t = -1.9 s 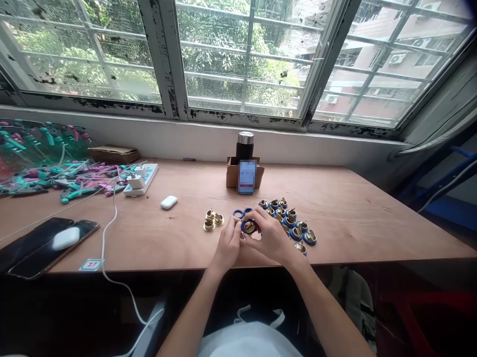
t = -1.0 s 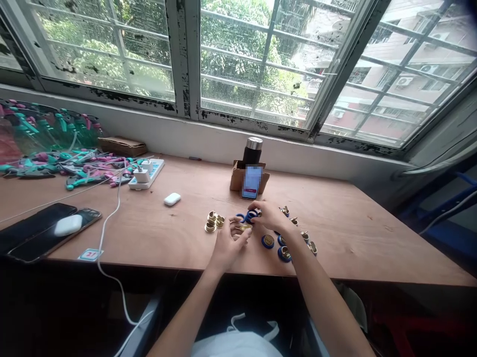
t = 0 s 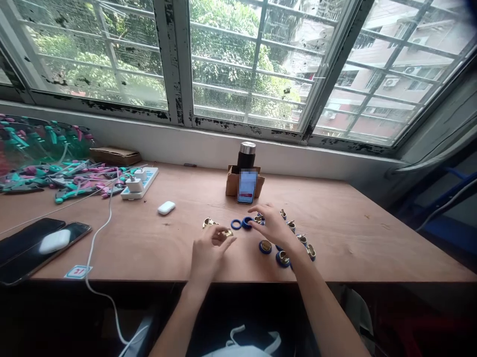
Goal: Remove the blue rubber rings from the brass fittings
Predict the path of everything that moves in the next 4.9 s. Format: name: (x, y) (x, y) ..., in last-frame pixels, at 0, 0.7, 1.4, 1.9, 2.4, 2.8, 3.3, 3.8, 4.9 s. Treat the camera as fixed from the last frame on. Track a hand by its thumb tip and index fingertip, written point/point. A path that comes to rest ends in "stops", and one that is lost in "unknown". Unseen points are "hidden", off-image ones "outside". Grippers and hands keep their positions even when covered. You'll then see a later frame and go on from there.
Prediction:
brass fitting: (227, 234) (217, 238) stops
brass fitting: (265, 245) (265, 245) (261, 236) (249, 233) (246, 232) (243, 234) (245, 233) (242, 236) (240, 236)
blue rubber ring: (265, 248) (265, 248) (259, 237) (246, 232) (243, 231) (242, 234) (244, 233) (242, 237) (239, 237)
left hand: (235, 236)/(229, 232) (218, 238)/(219, 232) (248, 242)/(247, 239) (245, 242)/(249, 237) (241, 240)/(245, 237) (243, 241)/(245, 234) (241, 241)/(246, 237) (241, 238)/(244, 236) (240, 236)/(238, 231)
right hand: (251, 222)/(247, 215) (262, 230)/(259, 223) (260, 240)/(254, 236) (246, 237)/(241, 227) (244, 236)/(238, 226) (247, 238)/(236, 225) (244, 240)/(236, 224) stops

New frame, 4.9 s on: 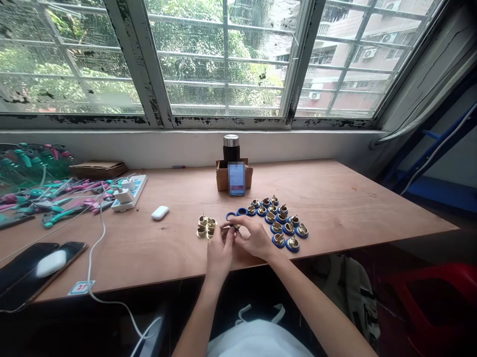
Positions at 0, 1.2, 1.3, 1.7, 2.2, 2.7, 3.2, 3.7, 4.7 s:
left hand: (234, 228)/(233, 224) (234, 228)/(233, 223) (235, 229)/(233, 223) (233, 227)/(233, 223) (230, 228)/(230, 220) (227, 225)/(225, 220) (230, 230)/(233, 223) (231, 238)/(236, 225) (239, 225)/(242, 220)
right hand: (237, 233)/(228, 220) (237, 233)/(226, 222) (237, 233)/(227, 221) (236, 233)/(227, 219) (234, 233)/(229, 219) (233, 232)/(227, 229) (232, 238)/(226, 230) (235, 235)/(227, 235) (239, 219)/(234, 225)

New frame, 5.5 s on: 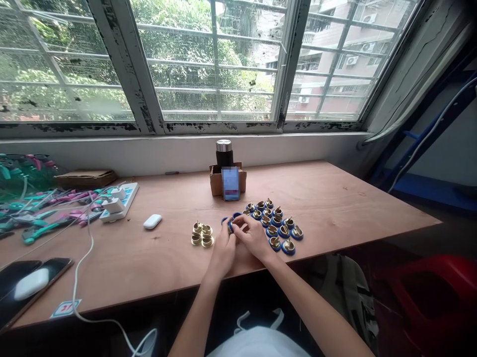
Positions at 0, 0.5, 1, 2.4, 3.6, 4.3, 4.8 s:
brass fitting: (233, 227) (231, 228) (231, 230) (230, 230) (228, 229) (231, 234) (237, 237)
blue rubber ring: (231, 226) (229, 227) (230, 228) (228, 226) (227, 226) (239, 213) (238, 215)
left hand: (235, 230)/(236, 217) (231, 227)/(235, 221) (230, 233)/(232, 226) (228, 227)/(234, 225) (226, 227)/(226, 218) (238, 233)/(236, 224) (242, 240)/(243, 231)
right hand: (234, 226)/(232, 225) (234, 233)/(230, 224) (234, 236)/(223, 227) (233, 236)/(233, 234) (232, 229)/(227, 227) (242, 219)/(238, 208) (242, 222)/(236, 213)

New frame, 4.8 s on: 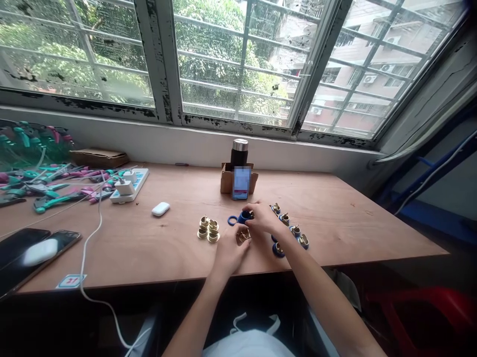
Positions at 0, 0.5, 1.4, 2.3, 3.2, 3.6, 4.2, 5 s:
brass fitting: (244, 236) (245, 236) (208, 241) hidden hidden (204, 242) stops
brass fitting: (278, 248) (278, 248) (280, 247) (253, 242) (241, 232) (241, 229) (240, 229) (236, 229)
blue rubber ring: (278, 251) (278, 251) (279, 251) (251, 243) (239, 233) (240, 230) (239, 231) (236, 232)
left hand: (248, 240)/(250, 230) (249, 242)/(253, 231) (212, 242)/(204, 224) (221, 229)/(221, 222) (225, 230)/(222, 213) (238, 230)/(236, 226) (242, 231)/(245, 232) (238, 234)/(239, 222)
right hand: (248, 221)/(243, 212) (246, 221)/(242, 212) (277, 244)/(274, 235) (254, 245)/(250, 243) (239, 235)/(233, 230) (239, 235)/(232, 225) (244, 236)/(236, 225) (242, 236)/(231, 226)

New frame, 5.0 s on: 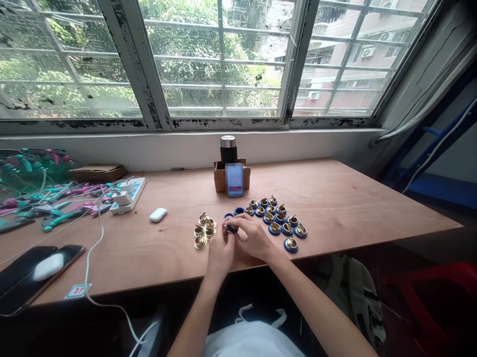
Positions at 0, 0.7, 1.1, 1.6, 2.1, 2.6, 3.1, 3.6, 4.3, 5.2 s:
left hand: (232, 231)/(233, 219) (228, 231)/(234, 228) (228, 230)/(230, 225) (229, 232)/(231, 227) (229, 233)/(230, 229) (228, 230)/(232, 226) (227, 230)/(230, 225) (226, 229)/(230, 227) (232, 232)/(232, 224) (230, 227)/(229, 223)

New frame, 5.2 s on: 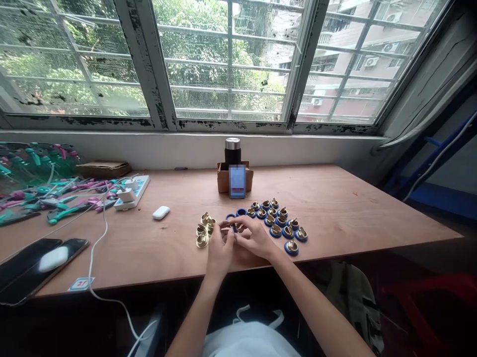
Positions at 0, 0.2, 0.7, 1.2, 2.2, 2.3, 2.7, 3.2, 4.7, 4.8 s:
brass fitting: (232, 229) (230, 229) (227, 230) (228, 231) (226, 230) (226, 229) (224, 229) (210, 242) stops
blue rubber ring: (235, 229) (235, 228) (242, 211) stops
brass fitting with blue ring: (276, 230) (276, 230) (276, 230) (276, 230) (276, 230) (276, 230) (276, 230) (276, 230) (262, 234) (252, 231)
left hand: (233, 227)/(231, 223) (231, 227)/(232, 223) (235, 231)/(231, 226) (235, 237)/(231, 230) (235, 229)/(230, 226) (229, 226)/(229, 225) (220, 228)/(224, 226) (193, 224)/(194, 217) (244, 239)/(245, 230) (242, 236)/(243, 225)
right hand: (236, 234)/(228, 223) (236, 235)/(229, 223) (243, 215)/(240, 205) (243, 215)/(239, 209) (240, 212)/(235, 206) (239, 215)/(231, 211) (225, 232)/(223, 230) (217, 241)/(205, 242) (267, 230)/(261, 233) (256, 227)/(251, 231)

